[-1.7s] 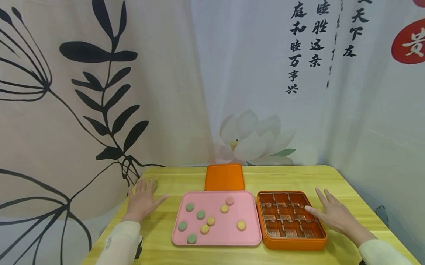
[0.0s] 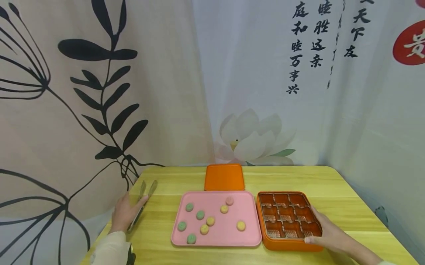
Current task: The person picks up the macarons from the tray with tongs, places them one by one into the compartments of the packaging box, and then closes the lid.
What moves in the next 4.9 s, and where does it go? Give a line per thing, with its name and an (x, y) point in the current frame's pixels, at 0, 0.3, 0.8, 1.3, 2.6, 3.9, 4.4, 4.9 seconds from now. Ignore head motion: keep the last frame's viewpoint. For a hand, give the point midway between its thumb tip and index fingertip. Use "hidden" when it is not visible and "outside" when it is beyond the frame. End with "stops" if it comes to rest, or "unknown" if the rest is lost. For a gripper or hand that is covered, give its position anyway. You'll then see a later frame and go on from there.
metal tongs: (142, 202) (142, 202) (144, 200) (144, 200) (146, 200) (147, 192) (158, 190) (169, 190)
left hand: (133, 194) (134, 197) (135, 201) (136, 203) (136, 209) (138, 202) (146, 198) (157, 197)

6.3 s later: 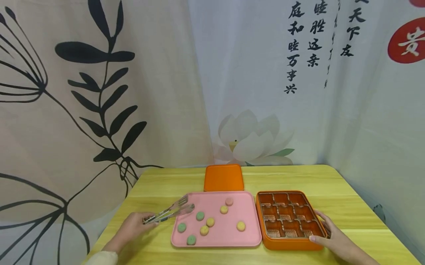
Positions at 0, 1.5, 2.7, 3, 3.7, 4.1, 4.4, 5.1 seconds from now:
metal tongs: (169, 212) (181, 205) (243, 212) (251, 219) (252, 219) (245, 211) (236, 208) (218, 217)
green macaron: (189, 208) (197, 200) (265, 209) (274, 218) (271, 234) stops
left hand: (154, 220) (168, 214) (225, 219) (232, 226) (233, 226) (227, 219) (219, 217) (201, 223)

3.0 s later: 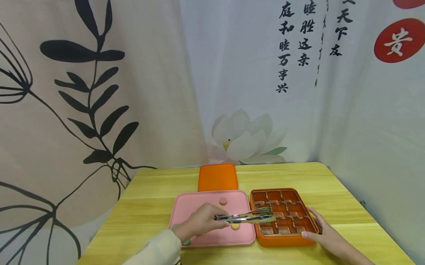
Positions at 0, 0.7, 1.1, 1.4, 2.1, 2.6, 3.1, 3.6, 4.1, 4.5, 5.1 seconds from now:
metal tongs: (245, 217) (246, 218) (239, 210) (230, 207) (212, 217) (212, 223) (213, 227) (212, 226) (211, 223) (219, 214) (257, 213)
green macaron: (268, 216) (265, 232) stops
yellow macaron: (235, 225) (235, 225) (235, 225) (235, 225) (235, 225) (235, 225) (235, 225) (232, 222) (231, 219) (239, 209) (280, 211)
left hand: (226, 225) (227, 225) (221, 219) (213, 216) (195, 224) (197, 232) (196, 235) (196, 235) (196, 231) (203, 222) (238, 221)

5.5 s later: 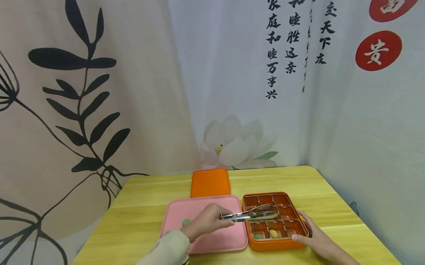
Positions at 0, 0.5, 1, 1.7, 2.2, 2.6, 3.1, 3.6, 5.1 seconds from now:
metal tongs: (249, 215) (224, 202) (200, 200) (187, 212) (189, 218) (192, 219) (191, 219) (191, 218) (232, 200)
yellow macaron: (211, 214) (211, 214) (211, 214) (211, 214) (211, 214) (211, 214) (211, 214) (210, 212) (251, 195)
left hand: (231, 224) (208, 211) (186, 206) (173, 220) (174, 227) (177, 228) (178, 228) (178, 228) (216, 210)

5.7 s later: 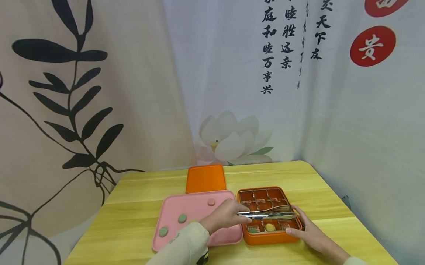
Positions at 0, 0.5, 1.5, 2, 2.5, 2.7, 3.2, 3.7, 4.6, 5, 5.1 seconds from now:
metal tongs: (266, 213) (247, 195) (189, 185) (180, 194) (190, 203) (191, 204) (192, 205) (190, 204) (195, 195) (209, 190) (213, 189)
yellow macaron: (288, 213) (288, 227) stops
pink macaron: (211, 202) (211, 202) (211, 202) (211, 202) (211, 202) (211, 202) (211, 202) (209, 199) (214, 189) (228, 185) (233, 185)
left hand: (247, 218) (230, 205) (176, 192) (166, 202) (175, 210) (177, 211) (179, 213) (177, 212) (182, 201) (194, 198) (199, 197)

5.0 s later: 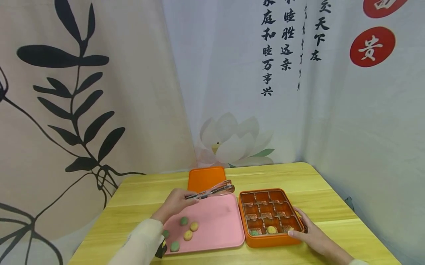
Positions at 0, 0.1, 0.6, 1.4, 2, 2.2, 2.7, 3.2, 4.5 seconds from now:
metal tongs: (210, 192) (215, 191) (236, 191) (257, 197) (262, 199) (260, 197) (246, 189) (228, 189) (166, 216)
pink macaron: (230, 187) (234, 186) (255, 187) (278, 195) (281, 213) stops
left hand: (196, 200) (200, 199) (220, 198) (241, 202) (245, 204) (243, 201) (230, 197) (211, 199) (152, 224)

